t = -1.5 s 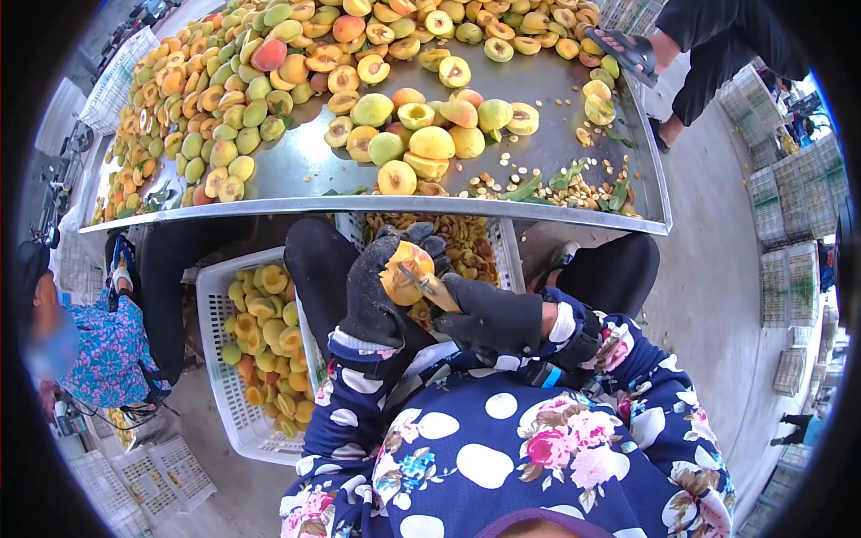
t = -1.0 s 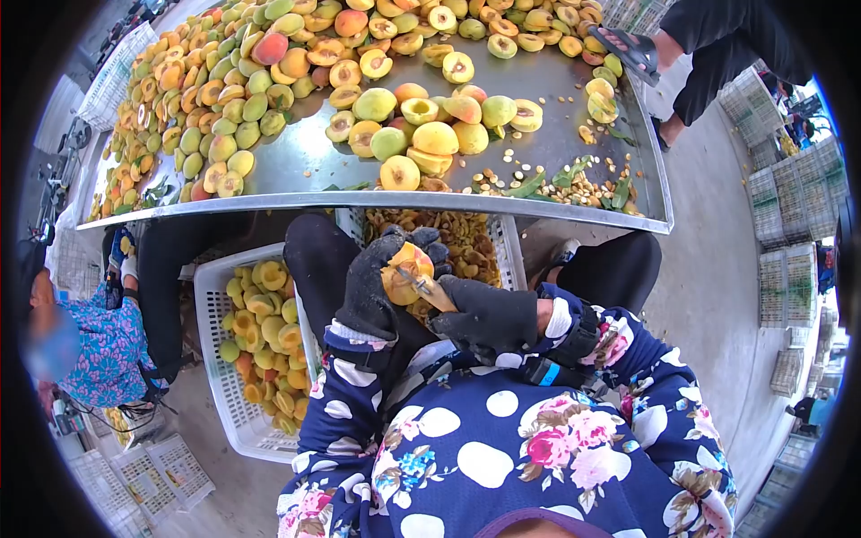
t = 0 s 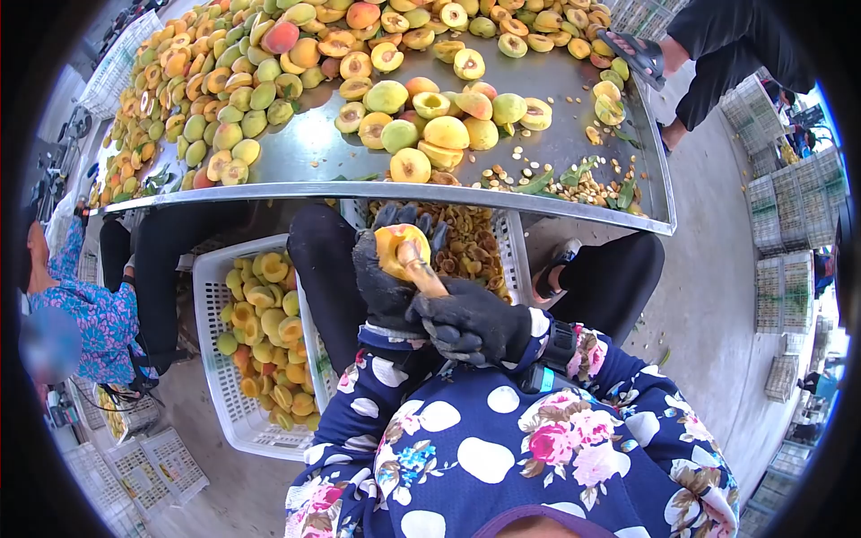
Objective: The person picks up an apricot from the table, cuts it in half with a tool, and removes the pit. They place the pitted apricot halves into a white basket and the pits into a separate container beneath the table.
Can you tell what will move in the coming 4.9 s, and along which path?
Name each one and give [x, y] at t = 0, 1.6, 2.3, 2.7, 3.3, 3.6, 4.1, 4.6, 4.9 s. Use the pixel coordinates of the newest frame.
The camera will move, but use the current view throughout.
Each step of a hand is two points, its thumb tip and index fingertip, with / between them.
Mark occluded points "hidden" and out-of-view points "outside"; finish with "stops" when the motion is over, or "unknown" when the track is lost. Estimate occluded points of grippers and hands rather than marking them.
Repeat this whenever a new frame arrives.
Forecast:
wooden-handled pitting tool: [422, 274] [481, 251] [466, 266] [460, 266] [466, 254] [479, 261] [496, 270] [503, 262] [514, 224]
yellow apricot half: [409, 167] [449, 223] [453, 239] [453, 237] [452, 226] [456, 238] hidden hidden hidden
yellow apricot half: [375, 129] [375, 129] [375, 129] [375, 129] [375, 129] [375, 129] [375, 129] [382, 140] [413, 193]
left hand: [383, 241]/[398, 228] [429, 188]/[466, 174] [436, 220]/[456, 195] [430, 220]/[450, 199] [421, 212]/[451, 184] [443, 223]/[456, 207] [250, 254]/[242, 248] [390, 136]/[378, 131] [417, 178]/[426, 173]
right hand: [425, 304]/[417, 314] [487, 291]/[486, 261] [467, 310]/[472, 278] [468, 304]/[476, 276] [471, 292]/[458, 296] [492, 287]/[478, 298] [495, 292]/[497, 300] [502, 284]/[500, 292] [501, 249]/[497, 243]

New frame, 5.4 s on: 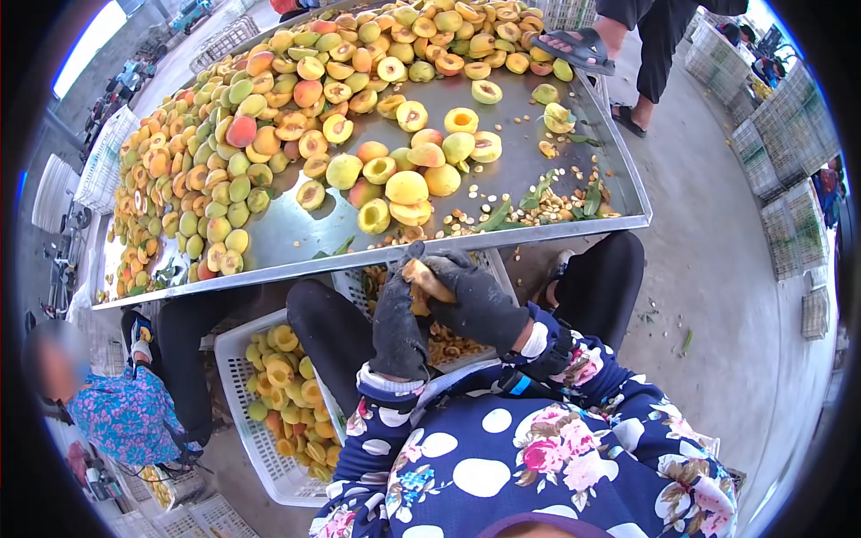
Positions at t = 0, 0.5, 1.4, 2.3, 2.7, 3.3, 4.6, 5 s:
wooden-handled pitting tool: [429, 281] [429, 275] [440, 305] [425, 314] [425, 321] [420, 322] [476, 341] [479, 320]
yellow apricot half: [418, 292] [422, 295] [401, 304] [403, 306] [405, 308] [403, 302] hidden hidden
left hand: [424, 294]/[421, 267] [415, 288]/[422, 267] [369, 283]/[405, 259] [378, 288]/[404, 265] [412, 290]/[417, 276] [389, 289]/[405, 273] [263, 237]/[263, 232] [324, 191]/[320, 192]
right hand: [428, 300]/[420, 263] [426, 297]/[425, 273] [447, 337]/[446, 315] [437, 351]/[434, 316] [437, 354]/[436, 329] [424, 351]/[424, 353] [488, 354]/[487, 338] [479, 335]/[483, 324]

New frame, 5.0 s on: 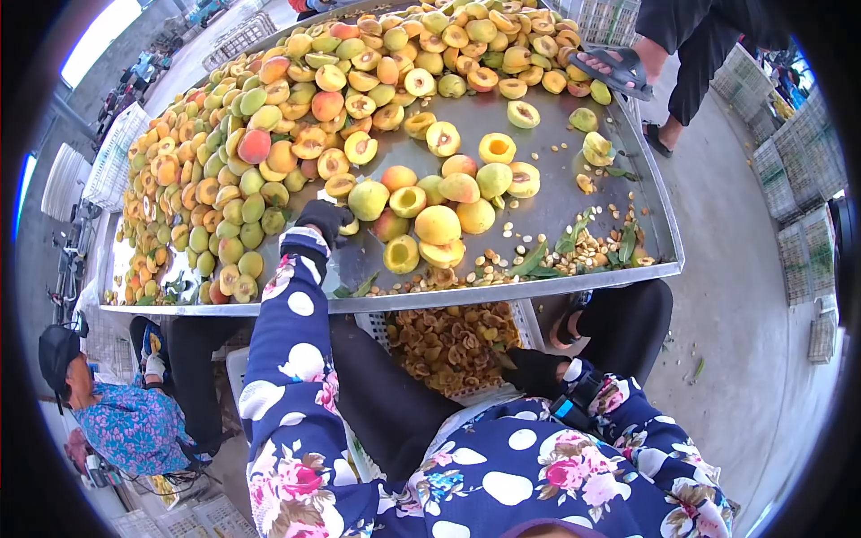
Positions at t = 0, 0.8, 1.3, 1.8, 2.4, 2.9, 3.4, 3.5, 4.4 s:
wooden-handled pitting tool: [503, 359] [444, 364] [437, 365] [428, 365] [426, 356] [433, 364] [436, 371] [439, 372] [496, 364]
small yellow-green apricot half: [347, 223] [407, 355] [415, 357] [410, 354] [408, 347] [418, 349] [428, 338] [429, 342] [398, 358]
left hand: [345, 216]/[341, 216] [372, 328]/[413, 303] [393, 343]/[410, 311] [384, 338]/[415, 316] [388, 336]/[404, 313] [416, 342]/[426, 326] [415, 326]/[422, 311] [430, 333]/[439, 318] [366, 337]/[393, 315]
right hand: [503, 376]/[507, 362] [454, 401]/[455, 367] [443, 399]/[443, 375] [438, 402]/[439, 368] [441, 386]/[442, 357] [452, 390]/[450, 372] [446, 414]/[448, 404] [443, 402]/[448, 403] [496, 380]/[501, 365]

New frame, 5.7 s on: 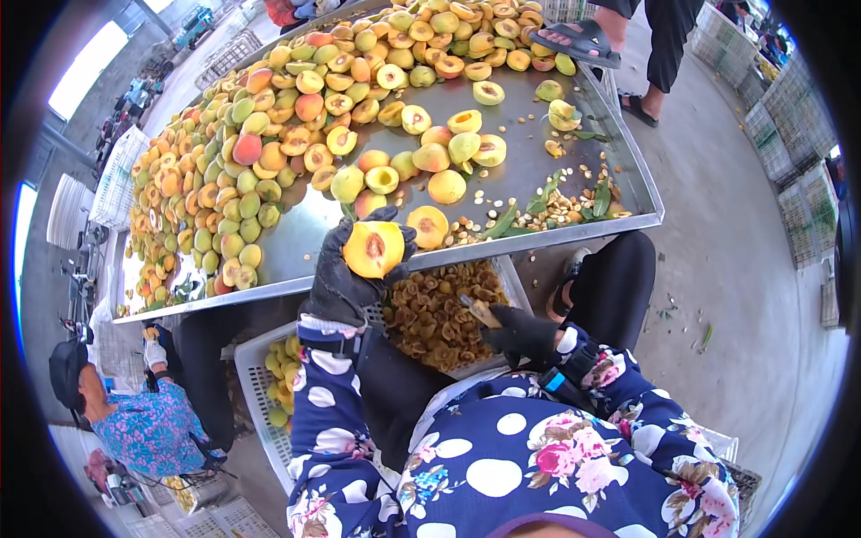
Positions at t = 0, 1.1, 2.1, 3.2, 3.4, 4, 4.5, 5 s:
wooden-handled pitting tool: [480, 313] [439, 316] [433, 340] [452, 310] [470, 331] [490, 333] [507, 286] [486, 257]
large yellow-orange apricot half: [374, 249] [415, 312] [419, 323] [376, 316] [281, 365] hidden hidden hidden
large yellow-orange apricot half: [426, 226] [426, 226] [426, 226] [426, 226] [426, 226] [430, 228] [415, 238] [453, 264]
left hand: [371, 238]/[397, 220] [440, 312]/[434, 285] [413, 314]/[418, 297] [354, 307]/[362, 290] [268, 357]/[262, 335] [417, 213]/[407, 189] [423, 235]/[431, 219] [436, 265]/[444, 239]
right hand: [485, 340]/[489, 329] [453, 350]/[452, 319] [442, 372]/[447, 373] [452, 337]/[442, 347] [482, 346]/[480, 329] [503, 351]/[499, 341] [501, 308]/[498, 301] [468, 271]/[457, 269]

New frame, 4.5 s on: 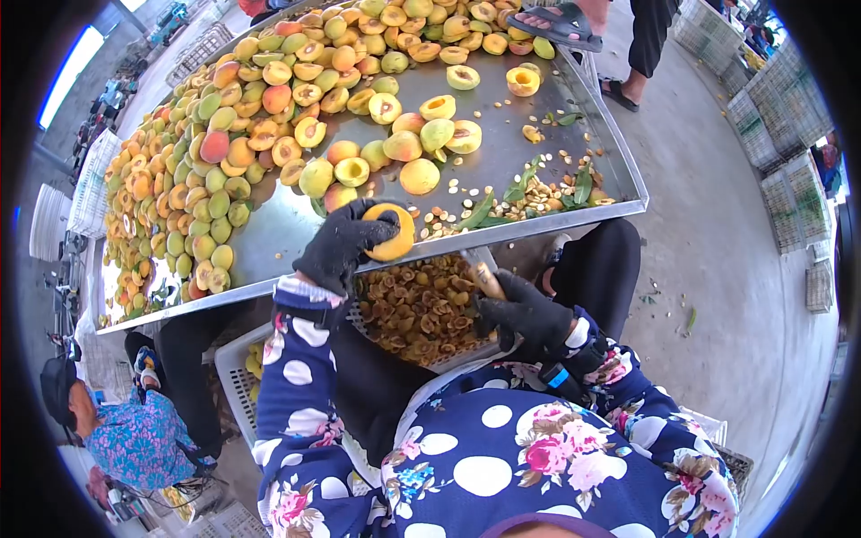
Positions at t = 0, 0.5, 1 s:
wooden-handled pitting tool: [486, 280] [462, 252] [429, 296]
large yellow-orange apricot half: [387, 231] [425, 264] [387, 286]
left hand: [393, 229]/[402, 212] [407, 263]/[416, 233] [378, 280]/[390, 244]
right hand: [480, 304]/[476, 296] [442, 268]/[431, 265] [437, 327]/[434, 307]

